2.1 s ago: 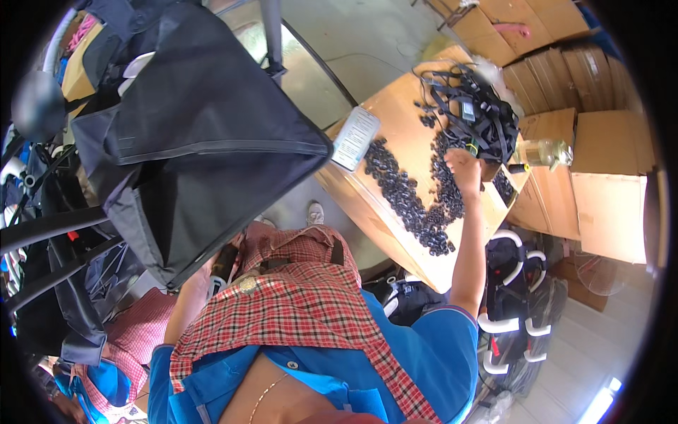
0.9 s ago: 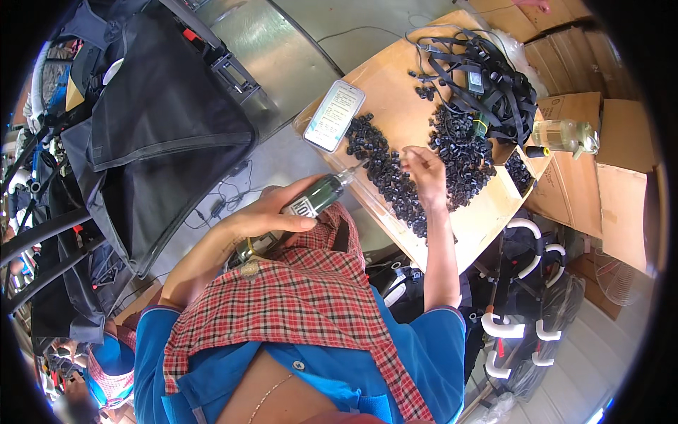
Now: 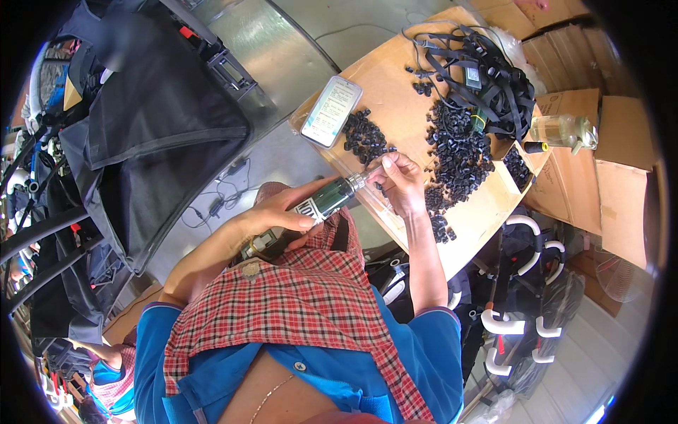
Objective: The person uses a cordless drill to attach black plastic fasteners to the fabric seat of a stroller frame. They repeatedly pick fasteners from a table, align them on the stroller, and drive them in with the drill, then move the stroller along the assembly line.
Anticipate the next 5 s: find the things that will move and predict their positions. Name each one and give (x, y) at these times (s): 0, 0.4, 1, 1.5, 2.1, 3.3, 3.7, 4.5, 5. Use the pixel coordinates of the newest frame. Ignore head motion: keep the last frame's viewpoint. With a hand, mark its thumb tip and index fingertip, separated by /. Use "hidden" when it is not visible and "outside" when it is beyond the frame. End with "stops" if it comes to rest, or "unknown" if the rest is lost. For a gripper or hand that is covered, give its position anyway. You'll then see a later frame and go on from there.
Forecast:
green electric drill: (316, 207) (310, 204) (231, 240) (91, 297) (76, 310) (70, 324) (69, 312) (48, 296) (38, 285)
stroller with smooth black fabric seat: (143, 127) (143, 127) (143, 127) (143, 127) (143, 127) (66, 105) (42, 172) (20, 237) (18, 231)
small black plastic fastener: hidden hidden hidden (31, 146) (19, 262) hidden (14, 269) hidden hidden
left hand: (314, 225)/(339, 182) (304, 227)/(337, 165) (225, 289)/(243, 147) (108, 331)/(64, 240) (87, 345)/(51, 255) (84, 359)/(44, 271) (81, 346)/(49, 263) (61, 329)/(27, 249) (50, 324)/(13, 234)
right hand: (388, 159)/(378, 160) (441, 131)/(442, 126) (416, 35)/(418, 31) (37, 152)/(27, 139) (17, 250)/(10, 203) unknown

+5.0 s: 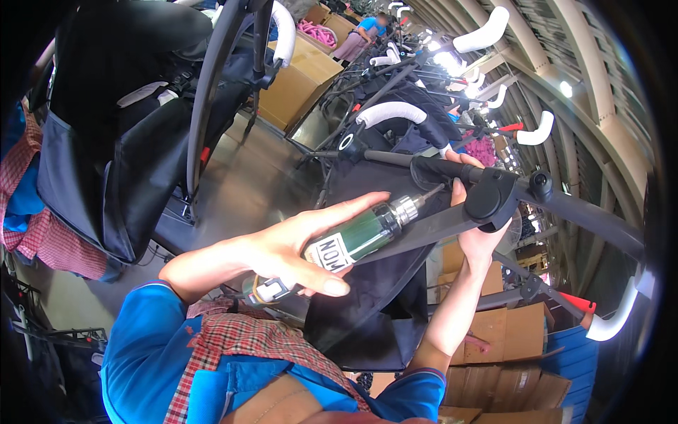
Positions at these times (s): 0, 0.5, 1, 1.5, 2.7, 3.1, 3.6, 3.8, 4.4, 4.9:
green electric drill: (339, 247) (362, 259) (294, 254) (214, 312) (357, 396) (359, 397) (353, 397) (354, 397) (355, 400) (350, 399)
stroller with smooth black fabric seat: (387, 228) (382, 195) (378, 202) (385, 227) (401, 329) stops
left hand: (344, 296)/(375, 198) (379, 295)/(402, 199) (309, 275)/(331, 211) (245, 294)/(240, 300) (370, 405)/(356, 387) (370, 406)/(359, 388) (366, 407)/(354, 389) (366, 407)/(353, 389) (368, 409)/(354, 390) (360, 407)/(349, 389)
right hand: (453, 180)/(463, 155) (463, 183)/(469, 157) (450, 176)/(461, 154) (441, 174)/(456, 157) (372, 403)/(373, 403) (371, 405)/(371, 406) (375, 404)/(374, 405) (375, 402)/(374, 401) (363, 366)/(369, 358) (375, 400)/(379, 397)

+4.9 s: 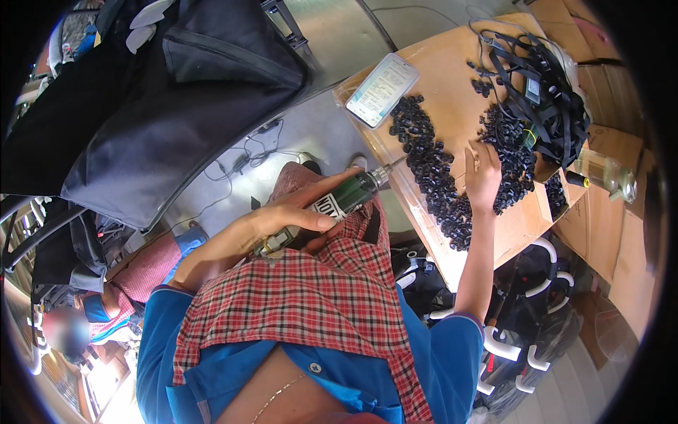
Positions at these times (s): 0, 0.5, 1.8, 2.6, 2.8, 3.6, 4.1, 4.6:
left hand: (330, 224)/(356, 172) (345, 222)/(368, 179) (326, 219)/(354, 172) (328, 222)/(355, 177) (330, 223)/(355, 174) (336, 222)/(362, 173) (338, 219)/(366, 175) (332, 217)/(363, 175)
right hand: (467, 150)/(471, 141) (481, 171)/(480, 165) (418, 107)/(411, 85) (407, 145)/(402, 132) (407, 150)/(404, 138) (480, 144)/(481, 139) (484, 143)/(485, 137) (482, 151)/(484, 144)

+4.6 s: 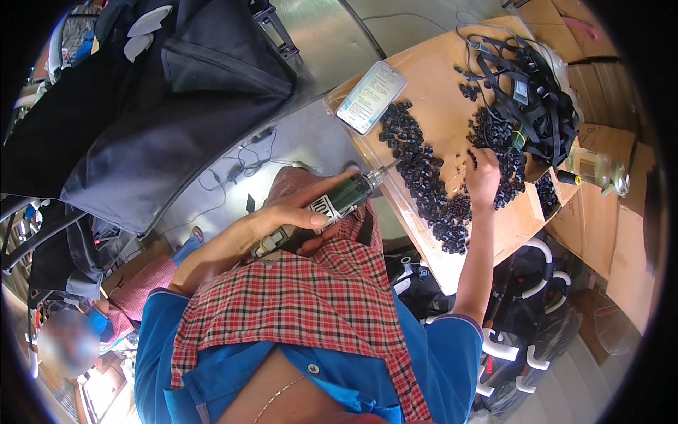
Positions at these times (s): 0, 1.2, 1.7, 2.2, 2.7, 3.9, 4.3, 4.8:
green electric drill: (328, 207) (319, 205) (290, 216) (139, 276) (85, 284) (47, 200) (43, 204) (48, 201)
stroller with smooth black fabric seat: (148, 106) (148, 106) (148, 106) (148, 106) (148, 106) (72, 94) (79, 88) (101, 91)
small black plastic fastener: (472, 159) (411, 136) (390, 129) (119, 202) (78, 246) hidden hidden hidden
left hand: (323, 221)/(354, 181) (311, 229)/(353, 164) (266, 251)/(328, 163) (127, 324)/(125, 231) (97, 313)/(68, 271) (47, 222)/(35, 160) (37, 216)/(31, 171) (44, 207)/(36, 176)
right hand: (473, 154)/(474, 147) (410, 138)/(410, 121) (396, 103)/(392, 86) (405, 98)/(404, 82) (65, 84)/(64, 63) unknown

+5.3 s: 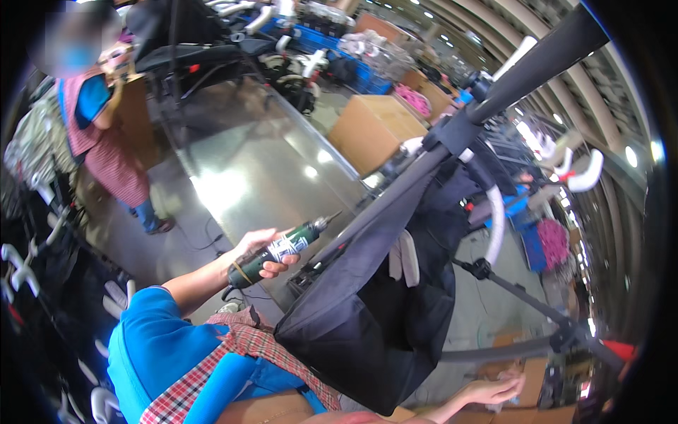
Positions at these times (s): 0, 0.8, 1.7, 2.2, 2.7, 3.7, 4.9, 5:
green electric drill: (278, 252) (217, 295) (264, 284) (271, 281) (249, 301) (328, 420) outside outside
stroller with smooth black fabric seat: (397, 276) (276, 138) (411, 373) stops
stroller with quilted black fabric seat: hidden (473, 176) (463, 171) (466, 184) (424, 245) (430, 329) stops
left hand: (274, 230)/(308, 234) (225, 279)/(234, 282) (277, 276)/(276, 284) (283, 273)/(284, 278) (269, 298)/(267, 305) outside/(329, 415) outside outside
right hand: (514, 373)/(519, 363) (307, 196)/(310, 202) (426, 214)/(432, 220) (416, 235)/(415, 243) (352, 308)/(356, 313) outside outside outside

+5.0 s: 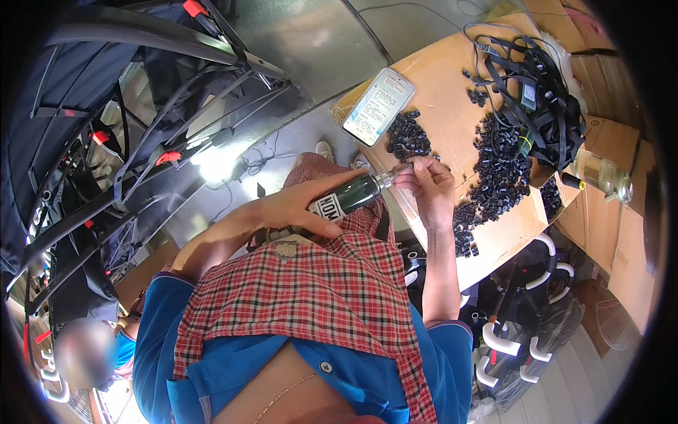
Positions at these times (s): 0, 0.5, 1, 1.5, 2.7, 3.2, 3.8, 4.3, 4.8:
green electric drill: (335, 202) (337, 202) (341, 204) (343, 204) (278, 187) (283, 201) (274, 216) (198, 233) (174, 235)
small black plastic fastener: hidden hidden hidden (434, 152) (338, 100) (341, 112) (318, 121) (218, 151) (184, 164)
left hand: (340, 237)/(364, 175) (336, 230)/(367, 177) (347, 235)/(371, 173) (347, 236)/(370, 172) (256, 223)/(300, 146) (261, 239)/(301, 157) (254, 256)/(289, 171) (178, 270)/(211, 196) (158, 272)/(185, 207)
right hand: (421, 162)/(409, 162) (498, 177)/(501, 171) (499, 168)/(501, 160) (443, 159)/(439, 143) (394, 130)/(390, 108) (402, 126)/(394, 107) (396, 134)/(390, 115) (406, 123)/(403, 109) (414, 118)/(408, 103)

